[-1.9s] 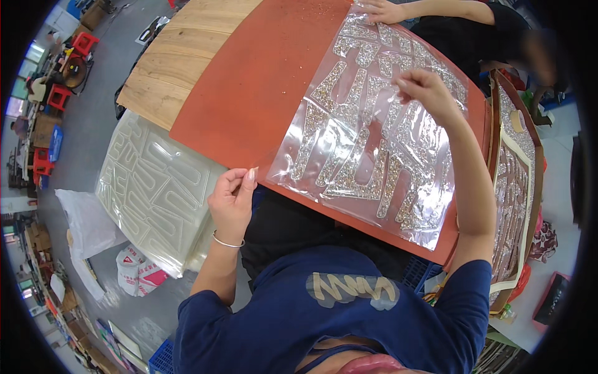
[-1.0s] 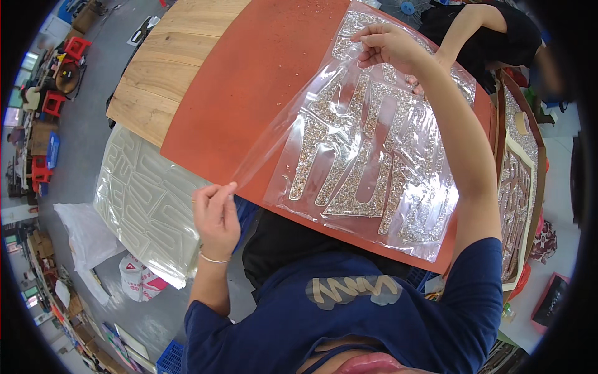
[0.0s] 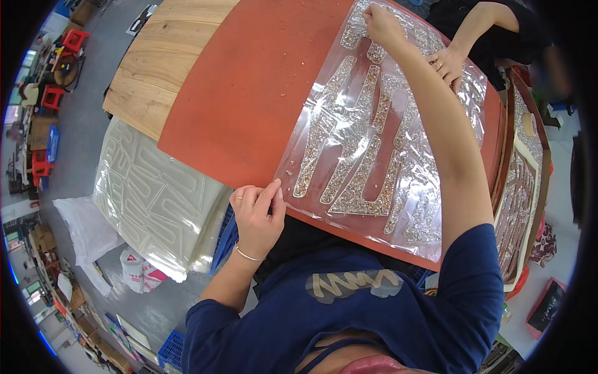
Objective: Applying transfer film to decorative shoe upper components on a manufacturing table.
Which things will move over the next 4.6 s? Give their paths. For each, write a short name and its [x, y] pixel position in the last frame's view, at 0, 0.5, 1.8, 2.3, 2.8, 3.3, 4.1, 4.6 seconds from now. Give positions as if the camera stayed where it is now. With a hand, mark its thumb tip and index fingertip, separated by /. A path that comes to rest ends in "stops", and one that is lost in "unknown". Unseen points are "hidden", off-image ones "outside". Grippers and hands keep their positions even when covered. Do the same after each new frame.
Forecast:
clear plastic film: [378, 136] [377, 134] [378, 130] [380, 128] [383, 128] [383, 128] [394, 137] [421, 127]
left hand: [277, 194]/[278, 183] [276, 196]/[275, 185] [334, 178]/[312, 109] [347, 197]/[332, 126] [315, 238]/[286, 187] [303, 231]/[277, 197] [288, 218]/[280, 199] [218, 204]/[185, 189]
right hand: [362, 15]/[364, 13] [357, 19]/[357, 16] [345, 22]/[350, 16] [351, 22]/[351, 16] [318, 160]/[306, 101] [340, 53]/[354, 25] [292, 168]/[298, 120] [333, 243]/[329, 231]

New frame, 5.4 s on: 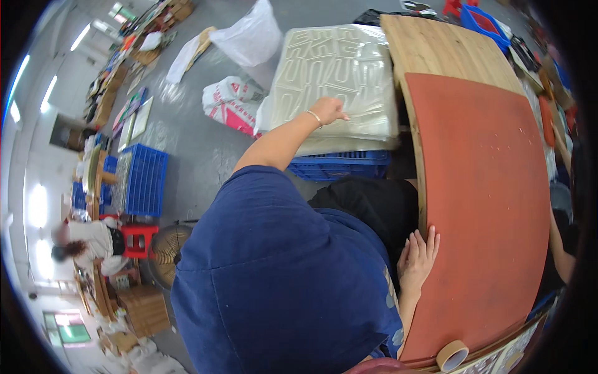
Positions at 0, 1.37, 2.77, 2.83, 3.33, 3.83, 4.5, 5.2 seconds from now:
clear sheet with shoe upper outlines: [329, 82] [327, 44] [498, 240] [498, 236] stops
left hand: [346, 117]/[338, 113] [468, 9]/[463, 15] [439, 226]/[452, 215] [438, 228]/[451, 215] [444, 225]/[452, 213] [509, 198]/[515, 180] [504, 195]/[509, 172] [528, 208]/[530, 196]
right hand: [412, 243]/[414, 237] [419, 245]/[420, 238] [450, 318]/[460, 322] [451, 317]/[462, 321] [448, 314]/[458, 321] [508, 268]/[518, 270] stops

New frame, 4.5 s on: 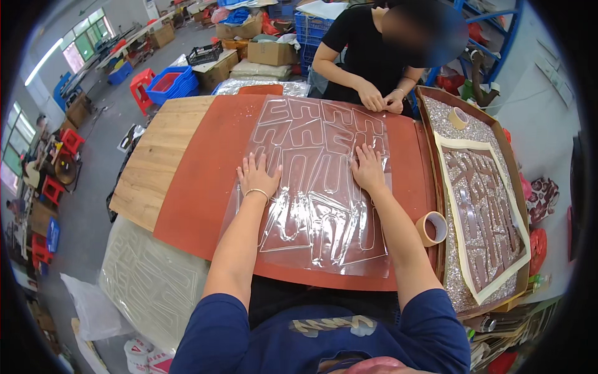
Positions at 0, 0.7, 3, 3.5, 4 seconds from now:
left hand: [278, 168]/[261, 155] [286, 158]/[277, 149] unknown

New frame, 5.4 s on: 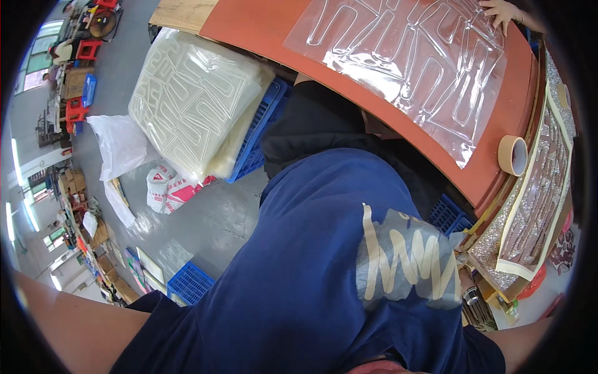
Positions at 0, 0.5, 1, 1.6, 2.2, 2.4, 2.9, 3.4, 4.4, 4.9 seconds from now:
clear plastic film: [411, 51] [411, 51] [411, 51] [411, 51] [418, 30] [417, 30] [415, 28] [419, 28] [419, 29] [417, 37]
left hand: [172, 306]/[162, 278] [184, 236]/[183, 216] [274, 81]/[284, 70] outside outside outside outside outside outside outside

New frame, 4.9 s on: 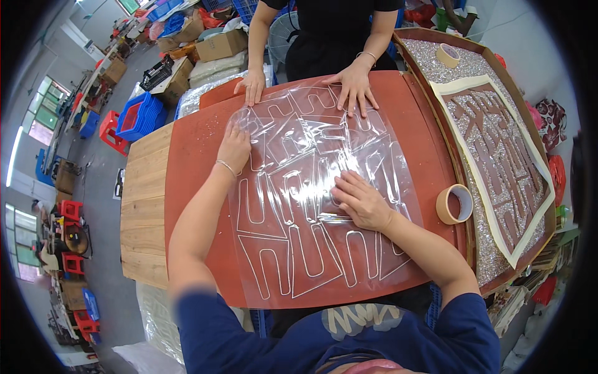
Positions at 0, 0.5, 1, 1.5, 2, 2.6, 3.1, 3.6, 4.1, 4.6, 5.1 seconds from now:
clear plastic film: [318, 194] [321, 192] [319, 197] [324, 206] [321, 254] [333, 287] [339, 320] [330, 326] [303, 323] [288, 339] [268, 337]
left hand: [248, 138]/[245, 130] [245, 112]/[249, 110] [234, 131]/[236, 126] [236, 167]/[235, 167] [225, 304]/[223, 292] [241, 334]/[228, 325] [380, 359]/[389, 346] [346, 366]/[348, 361] outside outside outside
right hand: [339, 204]/[333, 188] [337, 211]/[331, 192] [336, 208]/[329, 193] [362, 188]/[352, 177] [413, 300]/[400, 291] [392, 361]/[387, 363] [401, 308]/[403, 298] [393, 210]/[384, 196] [381, 299]/[374, 286] [401, 259]/[403, 242] [378, 315]/[381, 299]

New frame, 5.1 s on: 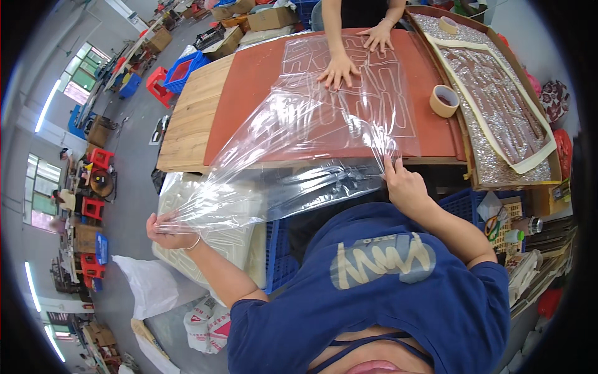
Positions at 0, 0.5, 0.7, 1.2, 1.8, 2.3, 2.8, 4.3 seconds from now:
clear plastic film: [290, 159] [252, 169] [240, 187] [197, 244] [117, 174] [205, 95] [205, 101] [217, 101]
left hand: [154, 226]/[151, 213] [129, 233]/[134, 225] [127, 240]/[132, 235] [127, 303]/[126, 299] [32, 165]/[26, 160] [198, 22]/[193, 17] [234, 129]/[236, 134] [249, 144]/[246, 144]
right hand: [388, 178]/[389, 158] [328, 220]/[319, 197] [288, 241]/[291, 225] [232, 294]/[235, 288] [171, 178]/[178, 185] [247, 118]/[247, 131] [245, 135]/[247, 138] [442, 126]/[442, 109]

